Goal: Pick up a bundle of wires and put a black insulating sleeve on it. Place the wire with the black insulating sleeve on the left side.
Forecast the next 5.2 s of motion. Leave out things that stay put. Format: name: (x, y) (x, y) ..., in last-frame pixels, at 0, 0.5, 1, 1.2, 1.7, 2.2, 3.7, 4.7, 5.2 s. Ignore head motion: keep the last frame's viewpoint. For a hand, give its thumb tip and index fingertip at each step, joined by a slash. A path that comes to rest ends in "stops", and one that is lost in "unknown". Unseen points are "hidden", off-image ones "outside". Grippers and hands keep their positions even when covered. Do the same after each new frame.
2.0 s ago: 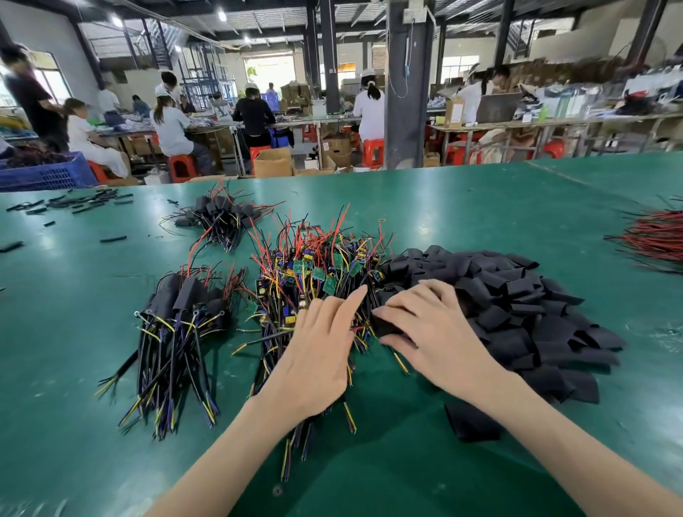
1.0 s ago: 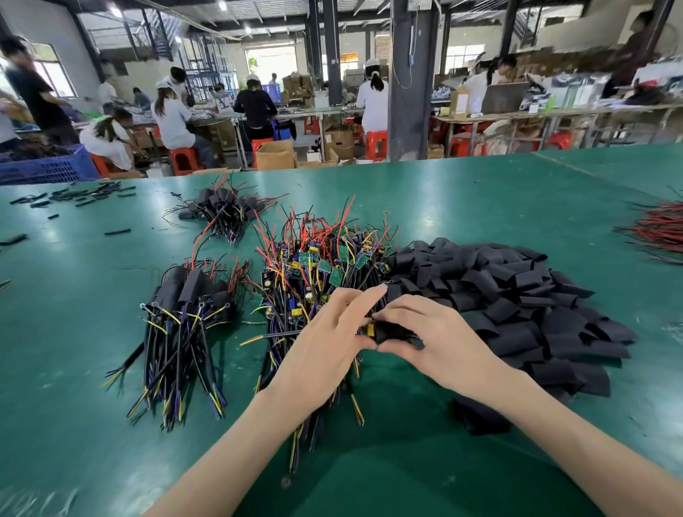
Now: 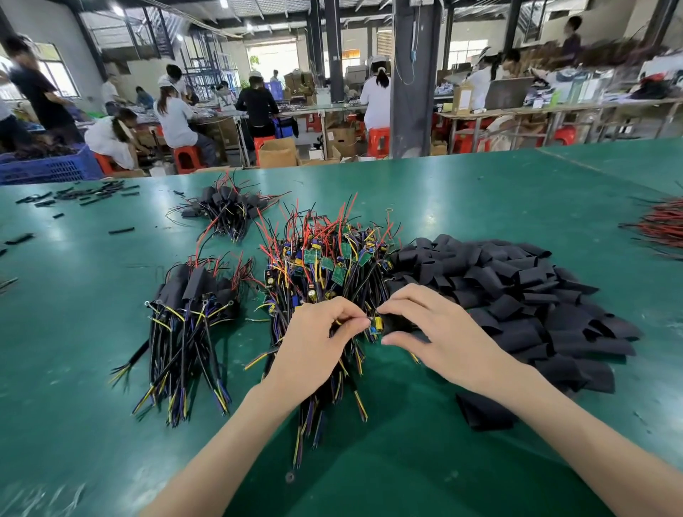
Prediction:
wire bundle with small circuit board: (370, 322) (358, 325) (210, 375) hidden hidden hidden hidden hidden hidden
black insulating sleeve: (396, 324) (387, 329) (208, 269) hidden hidden hidden hidden hidden hidden
wire bundle with small circuit board: hidden hidden hidden hidden (305, 286) (298, 212) (331, 306) (355, 311) (357, 312)
black insulating sleeve: hidden hidden hidden hidden hidden (443, 306) (428, 280) (386, 311) (388, 313)
left hand: (365, 317)/(368, 318) (367, 319)/(369, 320) (190, 282)/(191, 275) (205, 295)/(189, 283) (313, 251)/(304, 252) (297, 171)/(294, 158) (332, 303)/(342, 316) (352, 321)/(362, 276) (371, 323)/(360, 301)
right hand: (381, 339)/(379, 312) (374, 341)/(370, 311) (427, 301)/(437, 270) (444, 299)/(450, 279) (453, 298)/(452, 277) (429, 314)/(429, 295) (418, 290)/(410, 271) (389, 325)/(387, 296) (391, 326)/(382, 300)

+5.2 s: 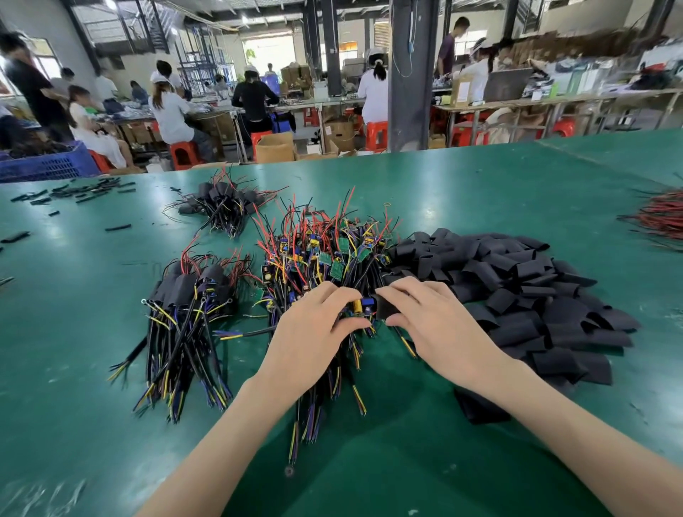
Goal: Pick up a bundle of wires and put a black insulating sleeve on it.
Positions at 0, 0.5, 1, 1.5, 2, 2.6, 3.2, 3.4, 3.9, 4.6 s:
wire bundle with small circuit board: (354, 306) (356, 312) (361, 310) (362, 312) (362, 313) (362, 313) (361, 315) (357, 318) (338, 299) (183, 318)
black insulating sleeve: (386, 307) (383, 312) (385, 309) (384, 311) (384, 313) (382, 313) (382, 315) (380, 319) (367, 301) (282, 288)
left hand: (368, 317)/(358, 296) (371, 321)/(362, 300) (349, 310)/(354, 305) (353, 309)/(348, 301) (353, 310)/(347, 301) (355, 311)/(343, 303) (354, 312)/(338, 305) (359, 318)/(344, 309) (344, 304)/(341, 289) (235, 269)/(238, 258)
right hand: (389, 320)/(380, 294) (386, 322)/(375, 296) (388, 323)/(383, 295) (387, 331)/(378, 297) (382, 326)/(376, 305) (381, 327)/(377, 306) (377, 330)/(371, 302) (373, 332)/(365, 305) (377, 321)/(373, 273) (448, 298)/(452, 271)

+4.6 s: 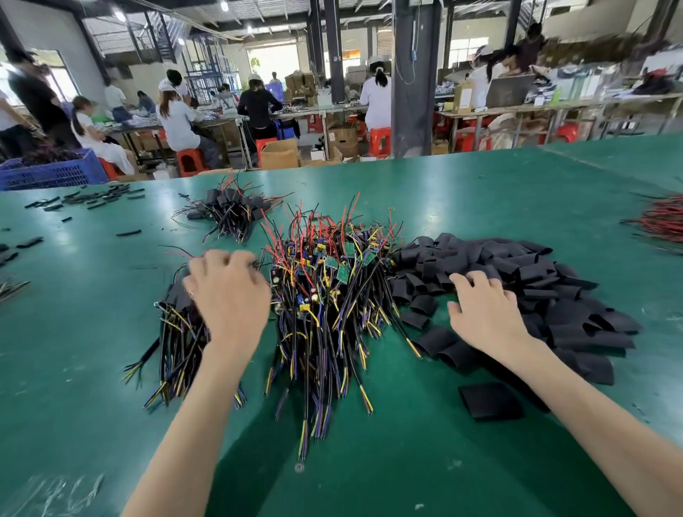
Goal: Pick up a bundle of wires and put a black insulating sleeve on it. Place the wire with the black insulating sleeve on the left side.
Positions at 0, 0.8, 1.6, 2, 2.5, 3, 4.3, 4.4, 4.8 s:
black insulating sleeve: (285, 289) (205, 277) stops
wire bundle with small circuit board: hidden hidden (305, 282) (305, 245) (328, 290) (329, 296) (328, 295) (328, 296) (323, 293)
black insulating sleeve: hidden hidden (418, 326) (421, 327) (421, 315) (430, 288) stops
left hand: (245, 273)/(247, 262) (332, 242)/(338, 233) (295, 269)/(291, 243) (308, 246)/(299, 235) (322, 292)/(329, 281) (325, 298)/(330, 286) (321, 300)/(326, 284) (321, 300)/(326, 284) (317, 299)/(319, 282)
right hand: (451, 301)/(455, 274) (442, 324)/(391, 314) (398, 338)/(404, 318) (407, 336)/(407, 318) (410, 324)/(407, 299) (420, 298)/(422, 278) stops

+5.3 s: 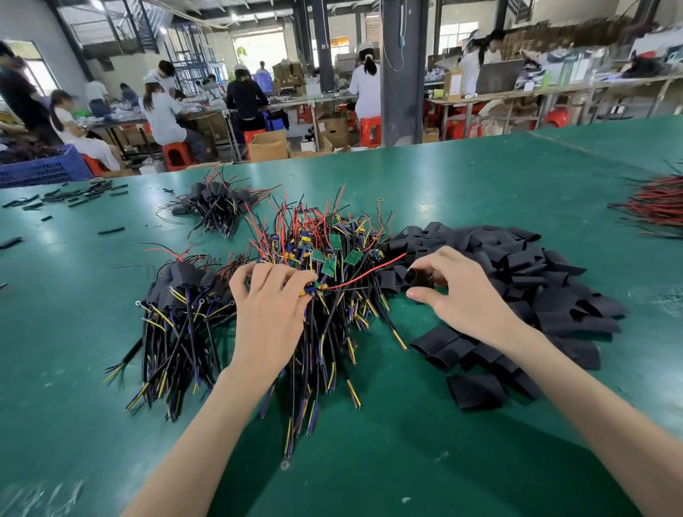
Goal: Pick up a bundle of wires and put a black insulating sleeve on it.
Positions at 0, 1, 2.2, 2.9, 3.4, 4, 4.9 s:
wire bundle with small circuit board: (309, 289) (329, 297) (336, 290) (347, 299) (361, 312) (341, 299) (357, 308)
black insulating sleeve: (417, 278) (379, 326) (407, 288) (404, 290) (388, 309) (424, 283) (395, 299)
left hand: (302, 295)/(306, 277) (319, 296)/(334, 283) (336, 291)/(341, 285) (343, 307)/(348, 301) (372, 320)/(377, 304) (336, 306)/(328, 305) (351, 299)/(338, 312)
right hand: (407, 290)/(407, 269) (366, 339)/(359, 314) (393, 303)/(388, 278) (391, 305)/(391, 279) (379, 319)/(374, 304) (407, 285)/(403, 283) (390, 314)/(380, 285)

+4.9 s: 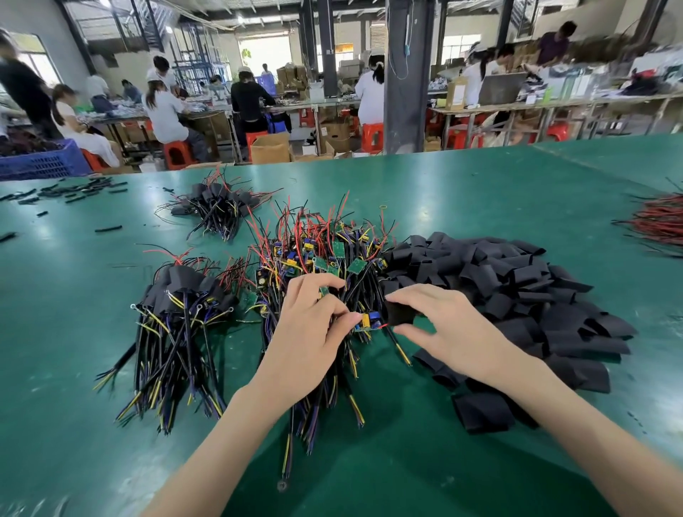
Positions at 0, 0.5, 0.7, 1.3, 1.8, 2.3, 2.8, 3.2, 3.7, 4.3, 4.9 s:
wire bundle with small circuit board: (361, 321) (360, 320) (360, 320) (361, 321) (358, 318) (360, 319) (361, 317) (363, 319) (370, 326) (364, 324) (303, 278)
black insulating sleeve: (399, 312) (393, 317) (392, 319) (392, 324) (392, 322) (391, 323) (391, 315) (388, 321) (390, 327) (386, 324) (332, 267)
left hand: (354, 312)/(341, 324) (351, 312)/(341, 323) (354, 310)/(341, 321) (351, 311)/(344, 322) (348, 309)/(342, 318) (351, 310)/(343, 320) (352, 311)/(343, 323) (356, 312)/(345, 322) (362, 317)/(353, 328) (358, 320)/(354, 323) (305, 270)/(299, 282)
right hand: (394, 327)/(385, 297) (384, 330)/(380, 303) (382, 334)/(378, 304) (379, 345)/(374, 312) (378, 337)/(379, 322) (374, 340)/(371, 317) (380, 332)/(373, 298) (372, 338)/(370, 304) (369, 345)/(365, 313) (368, 341)/(365, 312) (376, 317)/(392, 250)

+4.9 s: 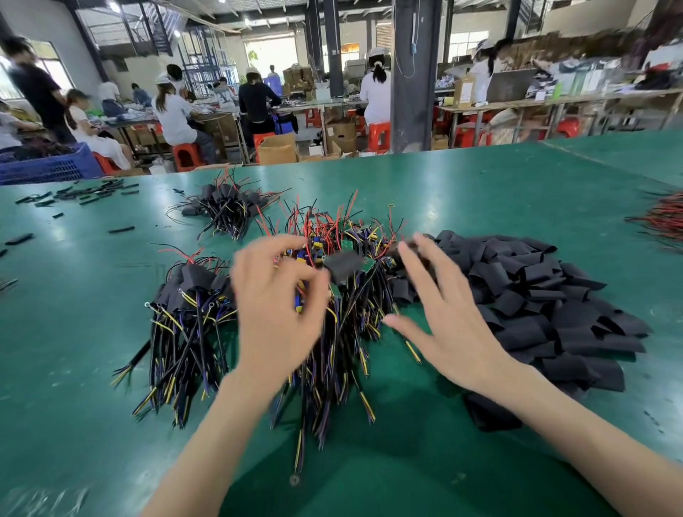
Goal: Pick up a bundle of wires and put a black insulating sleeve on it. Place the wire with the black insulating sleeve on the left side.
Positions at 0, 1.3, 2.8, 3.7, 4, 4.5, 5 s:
wire bundle with small circuit board: (315, 274) (211, 320) stops
black insulating sleeve: (343, 264) (221, 283) stops
wire bundle with small circuit board: hidden (307, 251) (335, 288) (370, 307) (371, 304) (371, 309) (374, 317)
black insulating sleeve: hidden (438, 306) (431, 280) (428, 294) (408, 301) (404, 309) (397, 318)
left hand: (317, 266)/(310, 278) (318, 240)/(301, 227) (336, 289)/(334, 290) (370, 316)/(371, 295) (367, 310)/(370, 304) (366, 310)/(370, 303) (376, 318)/(378, 312)
right hand: (387, 313)/(403, 246) (430, 308)/(435, 285) (425, 291)/(418, 264) (421, 295)/(415, 290) (405, 312)/(397, 283) (399, 324)/(389, 296) (392, 333)/(380, 303)

